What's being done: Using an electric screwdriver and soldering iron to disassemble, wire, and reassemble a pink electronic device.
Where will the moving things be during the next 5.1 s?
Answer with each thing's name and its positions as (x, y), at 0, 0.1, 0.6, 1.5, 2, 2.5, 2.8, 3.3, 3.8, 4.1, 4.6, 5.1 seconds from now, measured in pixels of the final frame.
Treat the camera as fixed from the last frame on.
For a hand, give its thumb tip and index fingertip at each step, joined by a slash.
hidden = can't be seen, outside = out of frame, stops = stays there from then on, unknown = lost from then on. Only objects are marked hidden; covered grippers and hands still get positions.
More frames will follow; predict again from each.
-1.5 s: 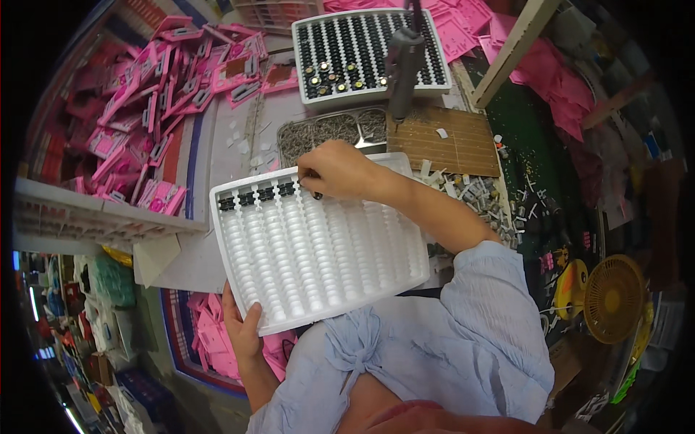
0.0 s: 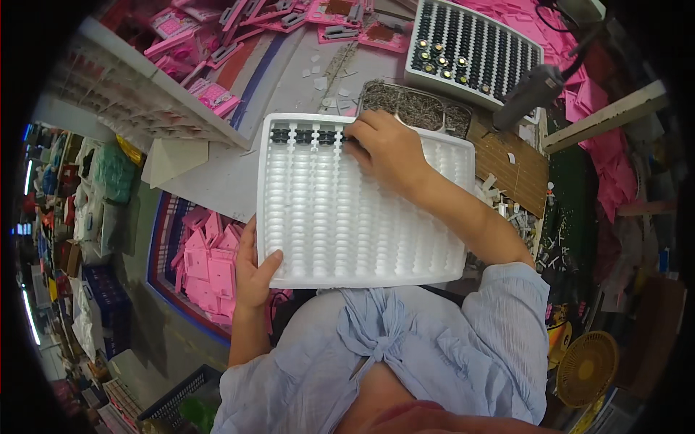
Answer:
bunch of small black speakers: (350, 139) (345, 137) (346, 139) (397, 138) hidden hidden hidden hidden hidden hidden hidden hidden
bunch of small black speakers: (327, 138) (326, 137) (331, 139) (348, 129) (309, 130) (302, 138) (322, 131) (323, 130) (333, 133) (340, 135) (352, 138) (500, 78)
bunch of small black speakers: (304, 137) (303, 137) (310, 137) (327, 123) (288, 130) (280, 138) (298, 130) (302, 134) (323, 137) (321, 135) (303, 128) (288, 131)
bunch of small black speakers: (280, 136) (282, 136) (289, 135) (304, 117) (268, 129) (258, 140) (274, 129) (280, 134) (302, 133) (300, 130) (283, 124) (267, 129)
left hand: (279, 253)/(263, 214) (278, 250)/(263, 212) (281, 245)/(265, 207) (283, 236)/(270, 196) (265, 244)/(253, 210) (262, 255)/(247, 222) (275, 249)/(260, 211) (280, 249)/(262, 211) (288, 246)/(272, 206) (285, 244)/(272, 205) (270, 235)/(258, 201) (263, 241)/(251, 208)
right hand: (352, 145)/(353, 138) (348, 143)/(349, 134) (352, 138)/(355, 134) (394, 128)/(392, 121) (498, 67)/(493, 68) (530, 68)/(531, 64) (352, 143)/(348, 133) (336, 135)/(339, 124) (345, 137)/(349, 132) (344, 136)/(341, 127) (379, 146)/(375, 129) (499, 74)/(500, 77)

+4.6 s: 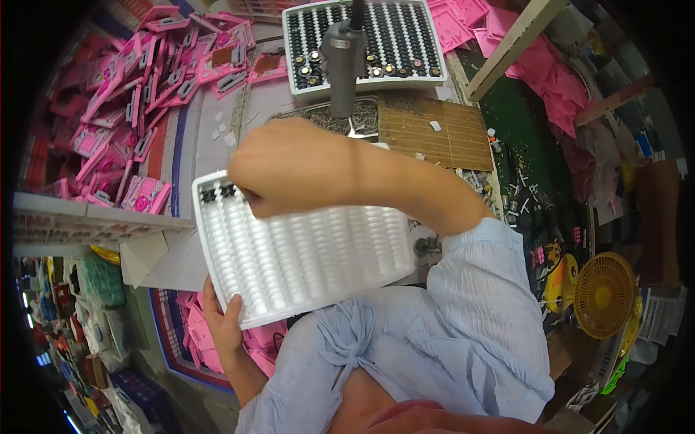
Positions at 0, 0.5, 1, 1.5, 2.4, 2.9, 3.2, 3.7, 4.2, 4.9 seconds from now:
white ribbed plastic tray: (304, 239) (298, 231) (300, 236) (307, 228) (317, 241) (303, 243) (298, 233) (286, 232) (245, 234) (237, 235)
bunch of small black speakers: (251, 196) (399, 50) hidden hidden hidden hidden hidden hidden hidden hidden
bunch of small black speakers: (227, 191) (216, 199) (220, 201) (233, 187) (254, 192) (270, 196) (457, 52) (441, 43) hidden hidden
bunch of small black speakers: (208, 195) (198, 206) (199, 209) (218, 192) (229, 195) (211, 198) (201, 202) (184, 209) (141, 236) (138, 241)
left hand: (237, 297)/(217, 270) (233, 304)/(215, 278) (239, 308)/(218, 281) (254, 298)/(225, 268) (257, 299)/(231, 267) (241, 298)/(220, 269) (230, 300)/(213, 274) (219, 307)/(200, 285) (190, 320)/(175, 303) (188, 319)/(172, 302)
right hand: (277, 192)/(268, 177) (397, 46)/(399, 48) (429, 46)/(433, 37) (240, 191)/(240, 183) (246, 184)/(242, 180) (287, 193)/(287, 182) (453, 43)/(452, 45) (437, 42)/(440, 33) (390, 204)/(386, 200) (395, 214)/(391, 208)

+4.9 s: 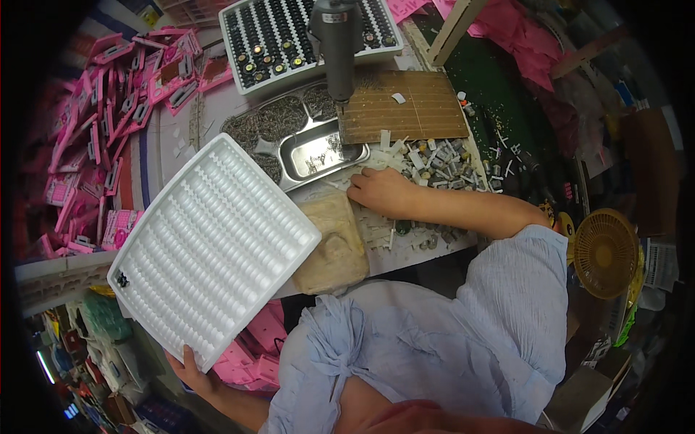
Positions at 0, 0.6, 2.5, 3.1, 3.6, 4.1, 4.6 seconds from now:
white ribbed plastic tray: (214, 252) (212, 252) (255, 253) (247, 243) (271, 243) (229, 231) (227, 243)
bunch of small black speakers: (122, 280) (120, 285) (160, 245) (161, 232) (207, 174) (355, 61) (365, 12)
left hand: (184, 346)/(166, 331) (184, 348)/(167, 336) (239, 326)/(205, 304) (233, 315)/(203, 296) (235, 307)/(209, 286) (201, 324)/(181, 309) (206, 345)/(189, 334)
right hand: (366, 200)/(361, 194) (365, 189)/(362, 183) (169, 244)/(163, 239) (170, 230)/(167, 221) (171, 212)/(170, 207) (341, 53)/(331, 44) (364, 11)/(367, 8)

